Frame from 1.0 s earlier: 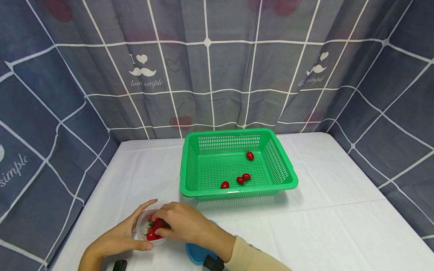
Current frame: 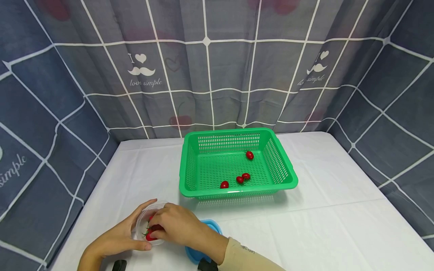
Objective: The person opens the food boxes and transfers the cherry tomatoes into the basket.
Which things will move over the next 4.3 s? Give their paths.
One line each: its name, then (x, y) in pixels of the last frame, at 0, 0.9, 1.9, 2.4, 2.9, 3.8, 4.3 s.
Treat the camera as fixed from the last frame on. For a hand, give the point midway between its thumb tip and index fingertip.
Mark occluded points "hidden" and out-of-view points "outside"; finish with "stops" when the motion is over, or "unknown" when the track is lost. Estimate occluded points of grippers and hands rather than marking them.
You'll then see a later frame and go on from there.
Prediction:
small cherry tomato with green stem: hidden hidden (197, 165) (220, 154) (222, 179) stops
right hand: (146, 237) (146, 232) (195, 168) (219, 156) (224, 154) (200, 168) (176, 189)

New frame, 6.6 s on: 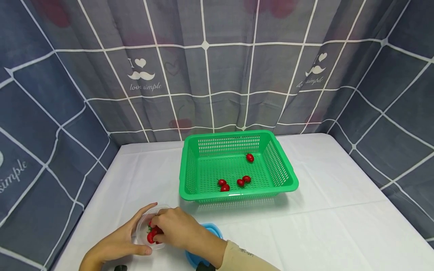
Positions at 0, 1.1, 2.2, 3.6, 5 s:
oval red cherry tomato: hidden (182, 185) (230, 157) (229, 180) (229, 180)
right hand: (151, 239) (176, 189) (226, 159) (184, 184) (151, 226)

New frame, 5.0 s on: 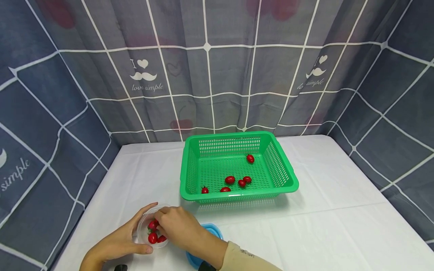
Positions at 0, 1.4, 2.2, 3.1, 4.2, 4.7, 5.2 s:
small red cherry tomato: hidden (163, 201) (213, 156) (242, 148) hidden (225, 157) (225, 157)
right hand: (152, 226) (155, 205) (208, 159) (240, 147) (208, 163) (185, 181) (164, 200)

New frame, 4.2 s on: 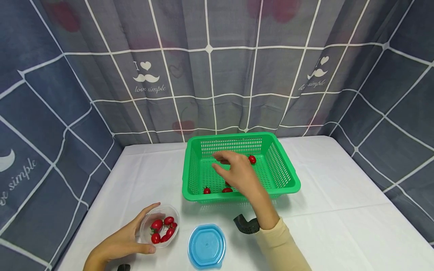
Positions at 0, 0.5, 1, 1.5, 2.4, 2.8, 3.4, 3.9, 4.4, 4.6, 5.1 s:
right hand: (210, 163) (187, 181) (167, 200) (151, 225) (151, 231) (150, 233) (149, 238) (152, 236) (153, 235) (153, 235) (152, 227)

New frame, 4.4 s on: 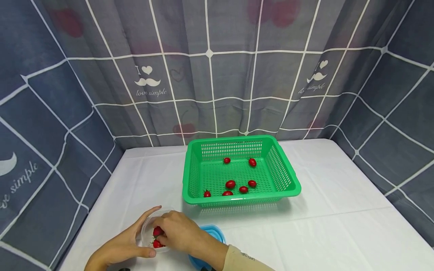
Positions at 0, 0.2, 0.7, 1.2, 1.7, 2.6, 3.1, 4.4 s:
plump red cherry tomato: (157, 231) (157, 231) (156, 223) (169, 200) (202, 170) (235, 156) hidden (245, 179)
right hand: (153, 238) (153, 238) (152, 230) (164, 205) (198, 174) (232, 156) (229, 158) (166, 217)

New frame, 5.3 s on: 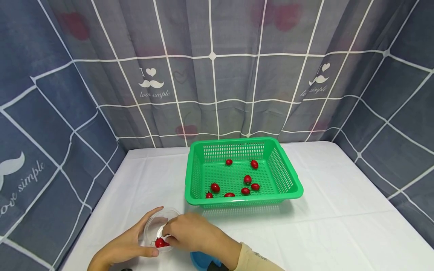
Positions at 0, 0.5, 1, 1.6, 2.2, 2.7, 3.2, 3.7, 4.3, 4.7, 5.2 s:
small oval cherry tomato: hidden hidden (162, 228) (190, 188) (220, 165) (234, 160) (231, 187) stops
right hand: (164, 244) (157, 248) (157, 232) (184, 193) (216, 167) (230, 162) (228, 160) (209, 170) (176, 202) (161, 226) (158, 244)

